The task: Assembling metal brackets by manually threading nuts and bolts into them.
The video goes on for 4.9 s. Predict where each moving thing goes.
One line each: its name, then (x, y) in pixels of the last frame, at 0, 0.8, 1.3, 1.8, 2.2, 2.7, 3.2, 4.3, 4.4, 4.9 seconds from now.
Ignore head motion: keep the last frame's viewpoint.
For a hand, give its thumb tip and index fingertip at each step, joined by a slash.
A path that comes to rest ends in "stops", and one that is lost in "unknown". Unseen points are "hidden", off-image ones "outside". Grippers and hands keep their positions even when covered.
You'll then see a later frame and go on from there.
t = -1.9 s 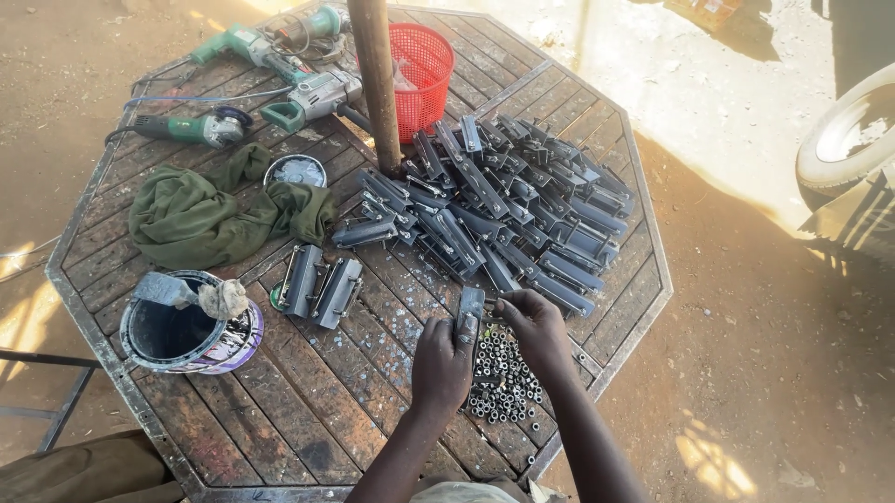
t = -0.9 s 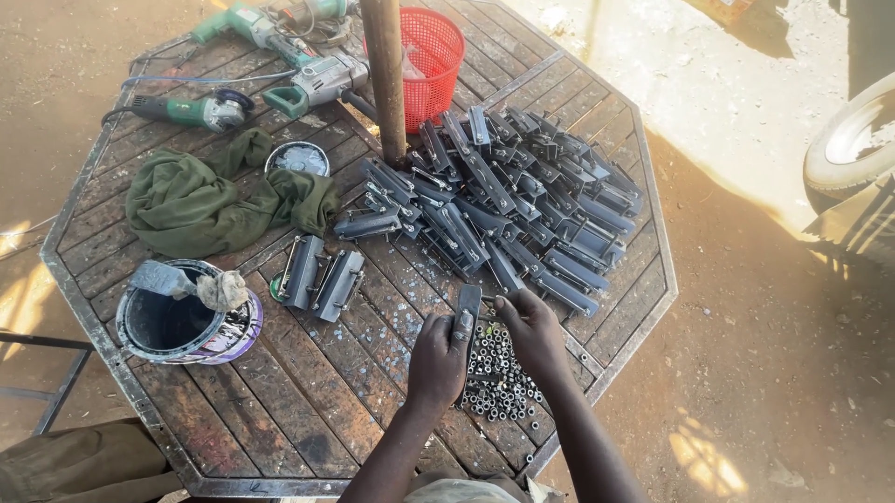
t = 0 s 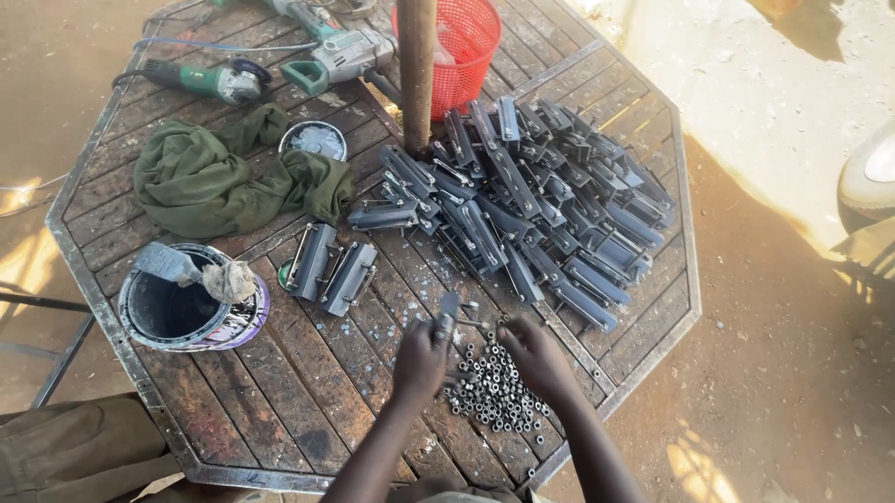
grey metal bracket with bolts: (445, 320) (317, 265) stops
grey metal bracket with bolts: (382, 218) (378, 199) (387, 219) (463, 339) (471, 333) (471, 324) (473, 325) (471, 349) (477, 351) (484, 359)
left hand: (443, 326)/(440, 339) (384, 236)/(387, 194) (405, 236)/(389, 218) (455, 331)/(445, 331) (450, 319)/(455, 334) (445, 314)/(447, 321) (448, 305)/(442, 314) (452, 328)/(454, 329) (458, 331)/(459, 334) (465, 328)/(469, 339)
right hand: (499, 333)/(497, 333) (499, 338)/(499, 341) (530, 353)/(531, 354) (531, 376)/(515, 351) (536, 379)/(520, 365) (535, 391)/(521, 377) (520, 383)/(519, 376) (507, 372)/(507, 353) (507, 380)/(508, 360) (518, 398)/(517, 382)

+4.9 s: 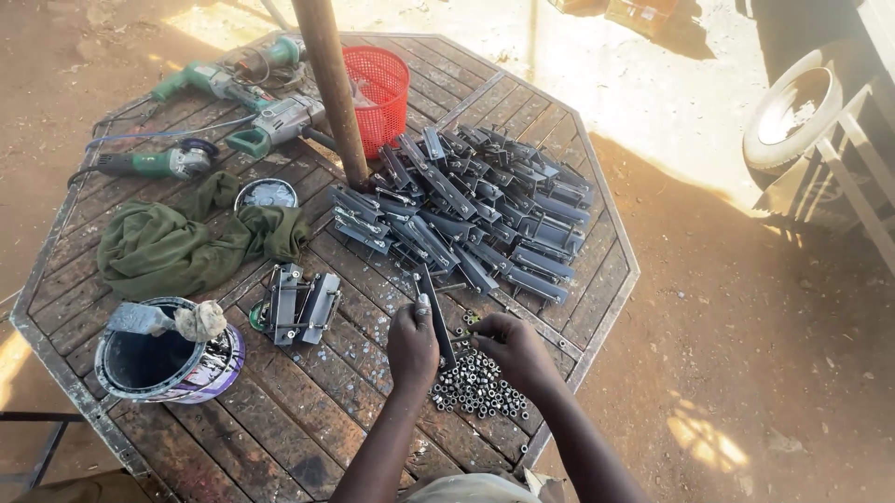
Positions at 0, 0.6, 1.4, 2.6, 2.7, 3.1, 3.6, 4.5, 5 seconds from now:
left hand: (418, 302)/(427, 316) (420, 303)/(429, 315) (415, 304)/(425, 310) (407, 305)/(419, 315) (406, 302)/(418, 311) (408, 295)/(428, 309) (398, 297)/(413, 305) (407, 299)/(418, 299) (412, 304)/(426, 306)
right hand: (474, 349)/(472, 338) (474, 348)/(476, 339) (470, 336)/(476, 322) (455, 331)/(462, 351) (454, 336)/(459, 344) (505, 319)/(508, 312) (485, 321)/(486, 310) (472, 331)/(475, 330) (468, 327)/(471, 346)

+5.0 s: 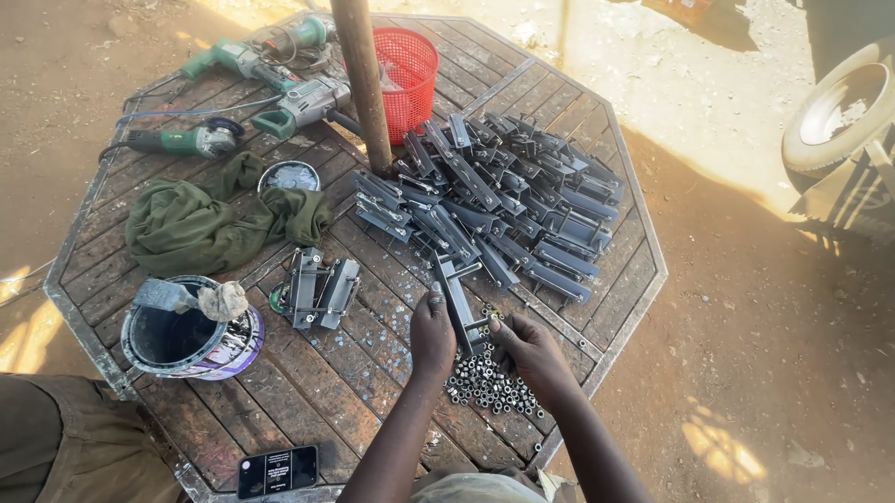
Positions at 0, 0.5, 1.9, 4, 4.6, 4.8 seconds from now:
grey metal bracket with bolts: (457, 303) (446, 300) (437, 300) (432, 304) (430, 302) (440, 300)
left hand: (433, 294)/(446, 298) (422, 290)/(431, 292) (415, 290)/(432, 303) (409, 293)/(426, 312) (406, 290)/(425, 303) (417, 289)/(436, 308)
right hand: (490, 322)/(492, 340) (496, 327)/(493, 321) (493, 362)/(496, 358) (516, 404)/(526, 397) (542, 356)/(530, 362) (516, 333)/(514, 335)

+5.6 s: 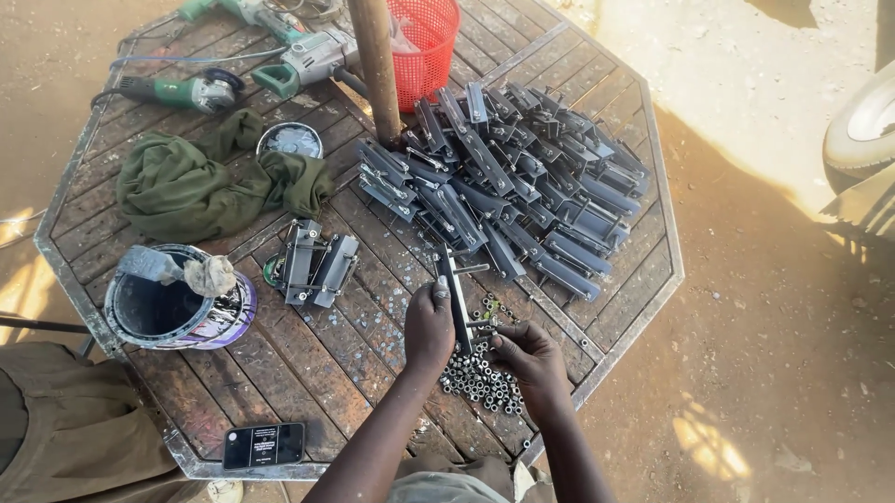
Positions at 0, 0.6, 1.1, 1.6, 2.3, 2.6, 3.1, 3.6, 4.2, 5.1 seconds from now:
grey metal bracket with bolts: (456, 302) (456, 303) (461, 303) (462, 301) (461, 301) (461, 305) (460, 302) (449, 300) (440, 298) (466, 345)
left hand: (437, 283)/(448, 295) (437, 283)/(449, 297) (443, 282)/(455, 301) (443, 282)/(456, 299) (442, 282)/(453, 294) (441, 286)/(454, 297) (441, 287)/(455, 304) (431, 285)/(440, 309) (423, 283)/(436, 301) (457, 324)/(460, 338)
right hand: (495, 342)/(498, 336) (495, 348)/(491, 333) (507, 330)/(492, 356) (501, 328)/(503, 355) (496, 346)/(493, 351) (496, 346)/(496, 347) (498, 328)/(493, 355) (488, 340)/(488, 345) (488, 358)/(489, 357) (503, 329)/(512, 325)

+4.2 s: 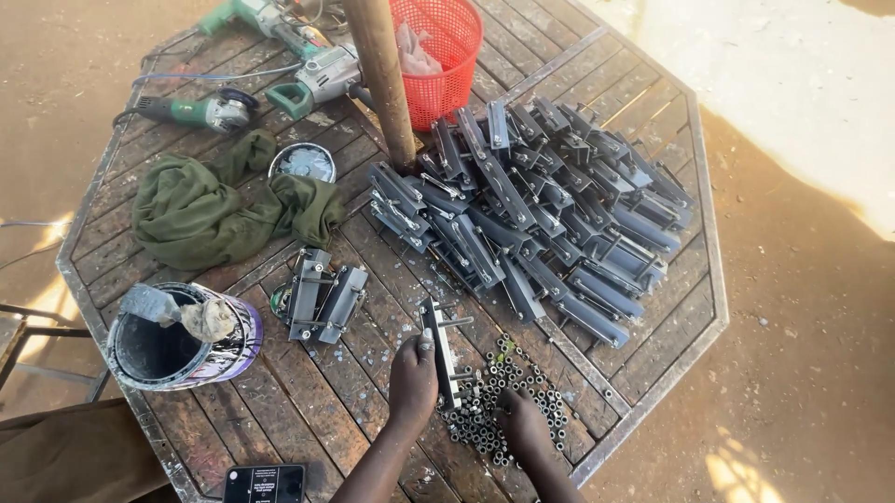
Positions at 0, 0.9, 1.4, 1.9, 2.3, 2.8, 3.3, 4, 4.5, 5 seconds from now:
grey metal bracket with bolts: (441, 354) (464, 413) (475, 430) (485, 426) (483, 415) (481, 406) (462, 397) (475, 408) (489, 435) (486, 443)
small steel nut: hidden (513, 392) (521, 417) (530, 418) (533, 398) (525, 390) hidden hidden hidden hidden
left hand: (422, 337)/(437, 355) (454, 395)/(459, 404) (462, 408)/(466, 411) (478, 403)/(477, 410) (475, 394)/(475, 401) (477, 384)/(473, 394) (455, 377)/(457, 393) (470, 387)/(470, 399) (491, 413)/(486, 422) (491, 421)/(482, 429)
right hand: (494, 410)/(496, 409) (505, 404)/(516, 397) (515, 424)/(520, 412) (522, 425)/(531, 408) (533, 409)/(530, 427) (512, 397)/(521, 389) (521, 444)/(524, 424) (529, 365)/(532, 366) (538, 400)/(536, 392) (527, 400)/(529, 396)

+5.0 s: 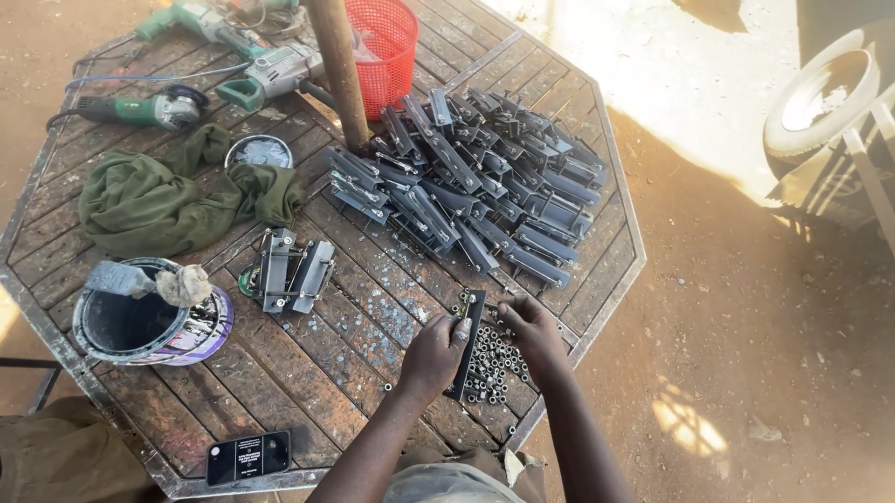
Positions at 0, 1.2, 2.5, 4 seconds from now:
grey metal bracket with bolts: (466, 345) (451, 344) (324, 288) (324, 288)
grey metal bracket with bolts: (537, 267) (537, 267) (537, 260) (446, 323)
left hand: (468, 323)/(461, 339) (446, 315)/(449, 335) (486, 314)/(486, 309) (441, 296)/(463, 305)
right hand: (496, 303)/(497, 306) (464, 308)/(470, 308) (545, 276)/(551, 252) (513, 346)/(510, 343)

